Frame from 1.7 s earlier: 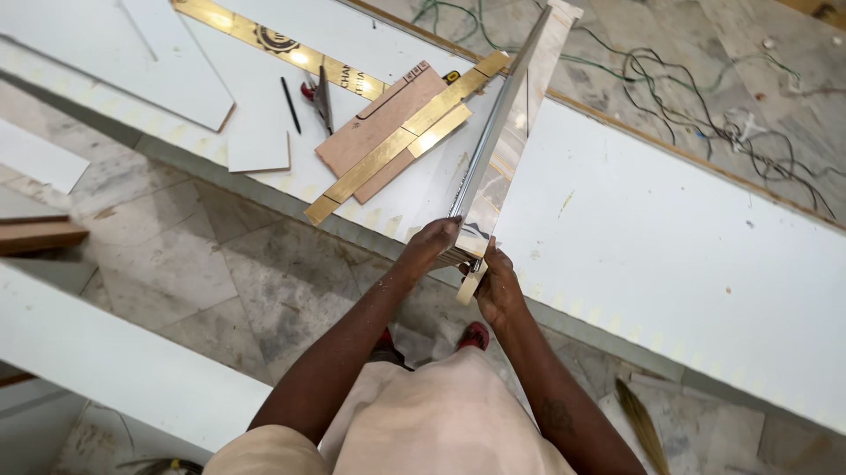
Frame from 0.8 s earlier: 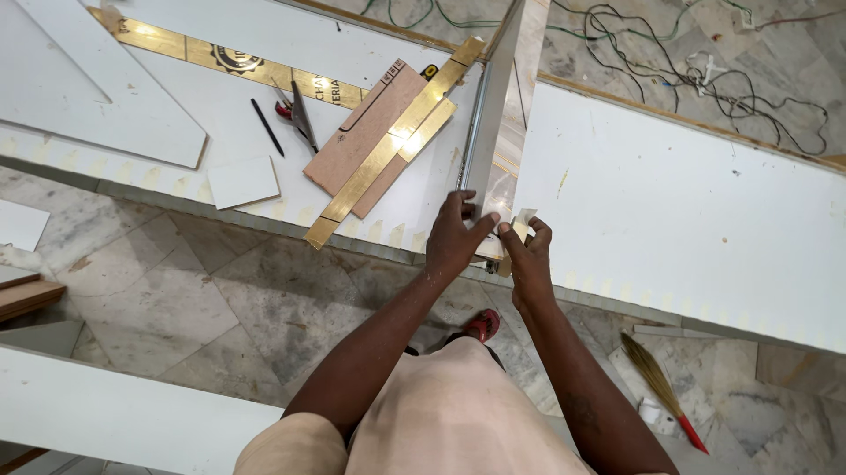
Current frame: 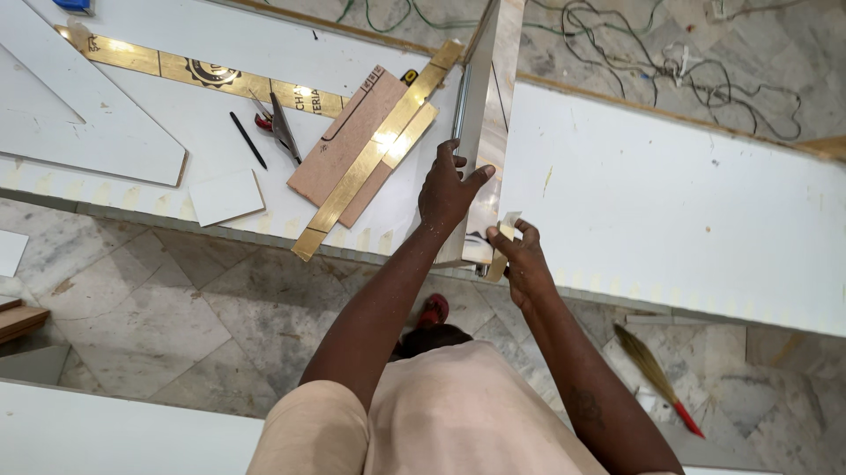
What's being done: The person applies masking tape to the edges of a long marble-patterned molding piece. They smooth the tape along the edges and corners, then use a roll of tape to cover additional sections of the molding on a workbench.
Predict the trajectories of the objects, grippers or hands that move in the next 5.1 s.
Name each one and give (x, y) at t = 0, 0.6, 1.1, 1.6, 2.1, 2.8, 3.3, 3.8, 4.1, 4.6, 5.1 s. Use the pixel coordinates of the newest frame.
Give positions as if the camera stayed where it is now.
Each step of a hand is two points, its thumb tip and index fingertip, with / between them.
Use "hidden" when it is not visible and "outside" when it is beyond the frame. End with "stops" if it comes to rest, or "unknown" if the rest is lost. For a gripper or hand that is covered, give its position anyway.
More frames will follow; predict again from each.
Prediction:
roll of cream masking tape: (502, 251) (506, 244) (529, 219) (529, 233) (523, 238) (521, 248) (518, 245) (518, 240) (522, 199) (517, 162) (512, 166)
left hand: (493, 175)/(455, 144) (496, 162)/(447, 121) (511, 156)/(472, 114) (498, 164)/(473, 126) (465, 266)/(465, 186) (480, 201)/(467, 181) (498, 190)/(462, 125) (514, 114)/(473, 58) (509, 114)/(472, 62) (500, 113)/(458, 57) (511, 50)/outside
right hand: (491, 230)/(515, 224) (484, 235)/(517, 224) (492, 211)/(543, 212) (489, 225)/(546, 228) (491, 229)/(541, 233) (491, 236)/(540, 243) (490, 230)/(540, 241) (486, 231)/(536, 240) (485, 194)/(533, 197) (484, 151)/(526, 159) (483, 154)/(521, 162)

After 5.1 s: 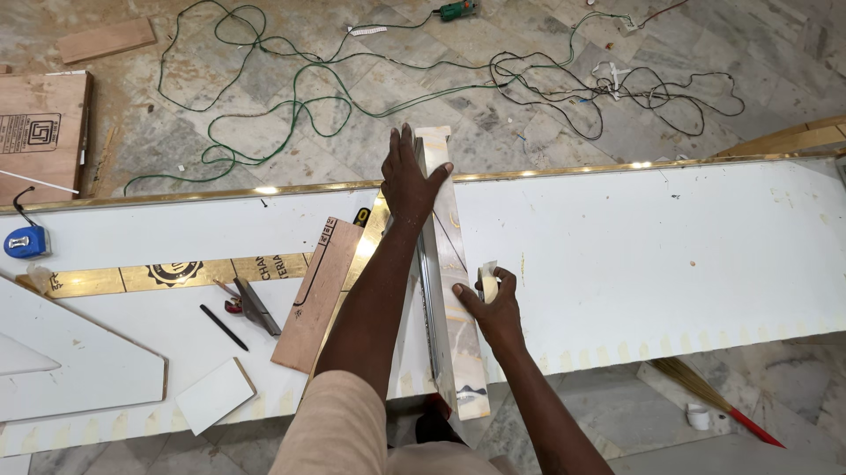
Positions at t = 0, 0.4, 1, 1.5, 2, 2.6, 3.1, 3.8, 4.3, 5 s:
roll of cream masking tape: (488, 286) (485, 284) (484, 284) (485, 282) (486, 281) (484, 286) (480, 311) (536, 420) outside (515, 387)
left hand: (451, 169)/(402, 126) (441, 129)/(399, 93) (449, 168)/(399, 127) (435, 122)/(406, 122) (443, 133)/(393, 111) (461, 234)/(398, 203) (457, 308)/(394, 268) (383, 384)/(390, 395) outside/(421, 456) (468, 371)/(457, 379)
right hand: (455, 290)/(496, 273) (454, 286)/(492, 272) (453, 286)/(490, 273) (454, 283)/(491, 271) (454, 281)/(492, 268) (452, 290)/(489, 275) (451, 333)/(483, 292) (535, 416)/(546, 374) outside/(442, 451) (516, 393)/(503, 363)

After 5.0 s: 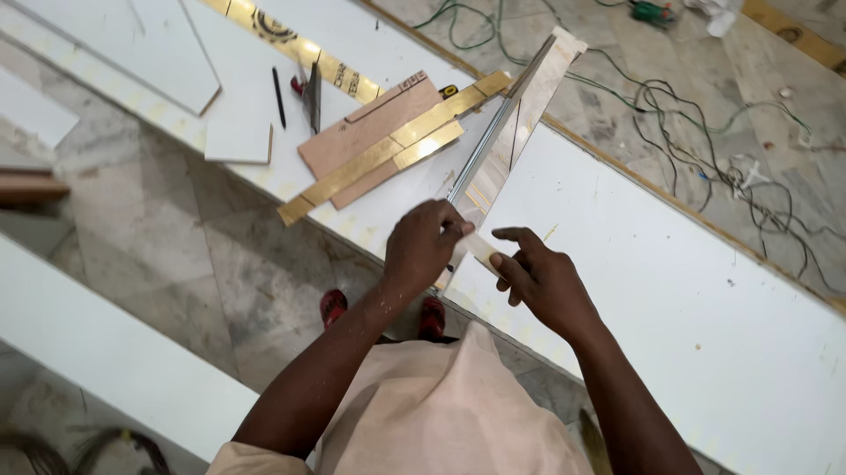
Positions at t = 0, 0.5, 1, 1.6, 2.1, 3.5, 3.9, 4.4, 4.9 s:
roll of cream masking tape: (496, 264) (512, 281) (511, 275) (513, 271) (510, 271) (498, 268) stops
left hand: (467, 227)/(452, 231) (451, 212)/(440, 217) (447, 214)/(439, 215) (448, 213)/(442, 216) (446, 211)/(440, 212) (447, 217)/(443, 217) (449, 216)/(443, 215) (480, 247)/(452, 220) (472, 243)/(445, 221)
right hand: (496, 259)/(499, 241) (500, 257)/(491, 255) (494, 251)/(489, 257) (496, 248)/(491, 253) (493, 250)/(489, 253) (476, 246)/(489, 244) (474, 246)/(490, 243) (476, 241)/(486, 242) (479, 242)/(477, 247)

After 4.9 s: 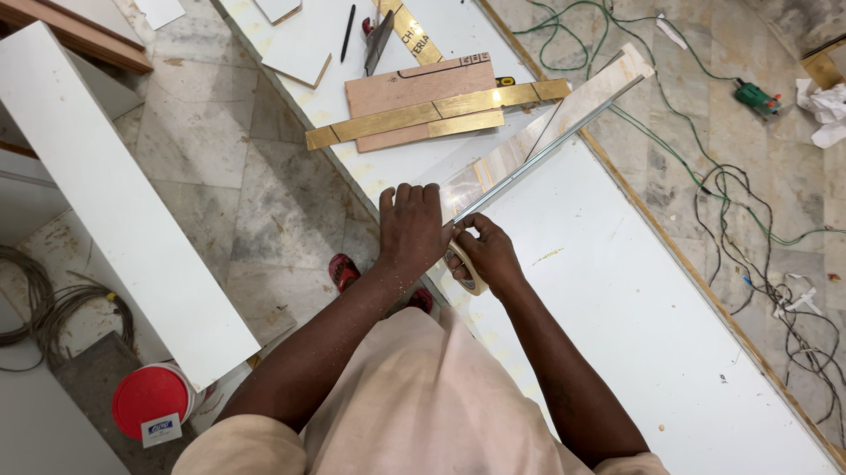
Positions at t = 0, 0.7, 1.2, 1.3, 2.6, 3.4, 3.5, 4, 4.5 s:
roll of cream masking tape: (464, 268) (454, 275) (424, 310) (446, 290) (512, 252) outside outside (268, 112) (396, 212)
left hand: (449, 229)/(431, 196) (449, 231)/(432, 192) (451, 225)/(434, 178) (447, 227)/(432, 176) (349, 183)/(360, 182) outside outside (279, 86)/(277, 87) (380, 148)/(372, 148)
right hand: (456, 230)/(453, 235) (453, 232)/(448, 241) (443, 265)/(429, 270) (470, 260)/(463, 261) (521, 242)/(554, 252) outside outside (254, 110)/(292, 115) (387, 198)/(404, 210)

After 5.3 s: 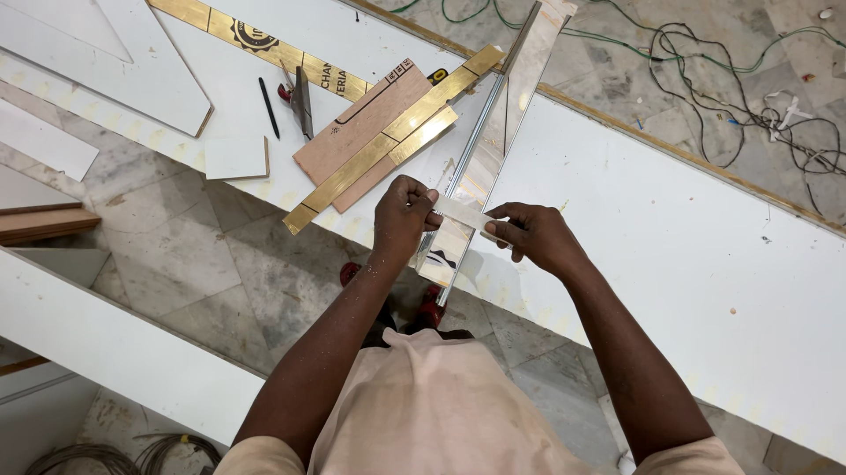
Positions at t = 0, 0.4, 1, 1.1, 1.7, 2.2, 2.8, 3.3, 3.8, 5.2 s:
roll of cream masking tape: (505, 236) (503, 236) (502, 237) (502, 237) (503, 241) (496, 245) (496, 249) (502, 249) (505, 254) (479, 246)
left hand: (434, 193)/(427, 196) (431, 194)/(426, 198) (432, 193)/(428, 198) (432, 193)/(428, 198) (433, 195)/(429, 199) (445, 210)/(442, 216) (441, 197)/(434, 206) (477, 224)/(446, 190) (474, 226)/(443, 181) (430, 201)/(436, 200)
right hand: (487, 227)/(489, 225) (487, 226)/(488, 227) (487, 228)/(488, 228) (486, 228)/(488, 230) (484, 227)/(488, 231) (475, 229)/(490, 229) (473, 230)/(486, 229) (475, 223)/(482, 224) (480, 223)/(477, 228) (485, 249)/(496, 231)

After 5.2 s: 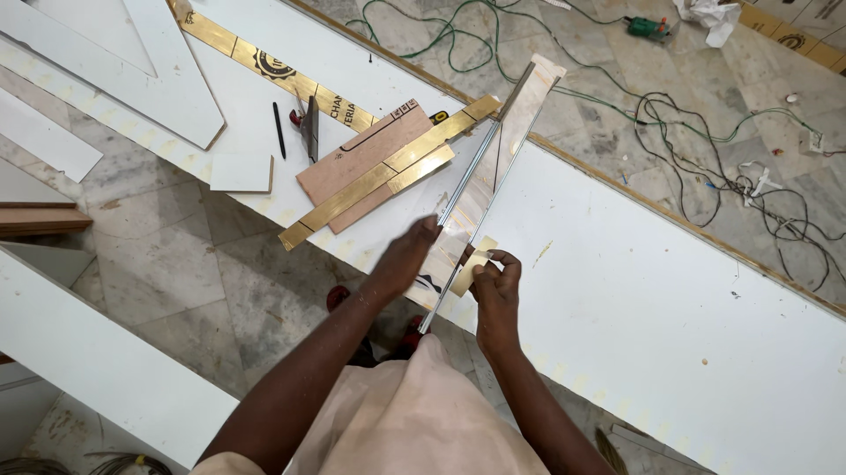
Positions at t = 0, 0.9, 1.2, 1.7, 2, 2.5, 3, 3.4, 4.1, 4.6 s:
roll of cream masking tape: (473, 267) (242, 241) (42, 197) (97, 177) (202, 232) (335, 326) (403, 364) (406, 356) (406, 345) (398, 347)
left hand: (432, 220)/(435, 222) (228, 229)/(227, 192) (33, 183)/(50, 160) (100, 148)/(108, 150) (210, 209)/(223, 202) (340, 293)/(348, 287) (416, 302)/(433, 290) (402, 301)/(427, 291) (408, 331)/(416, 319) (432, 295)/(426, 291)
right hand: (479, 269)/(489, 254) (242, 228)/(250, 215) (42, 186)/(58, 159) (55, 173)/(88, 140) (175, 229)/(225, 207) (315, 335)/(363, 325) (398, 364)/(429, 351) (402, 356)/(430, 340) (391, 357)/(439, 333) (414, 329)/(426, 322)

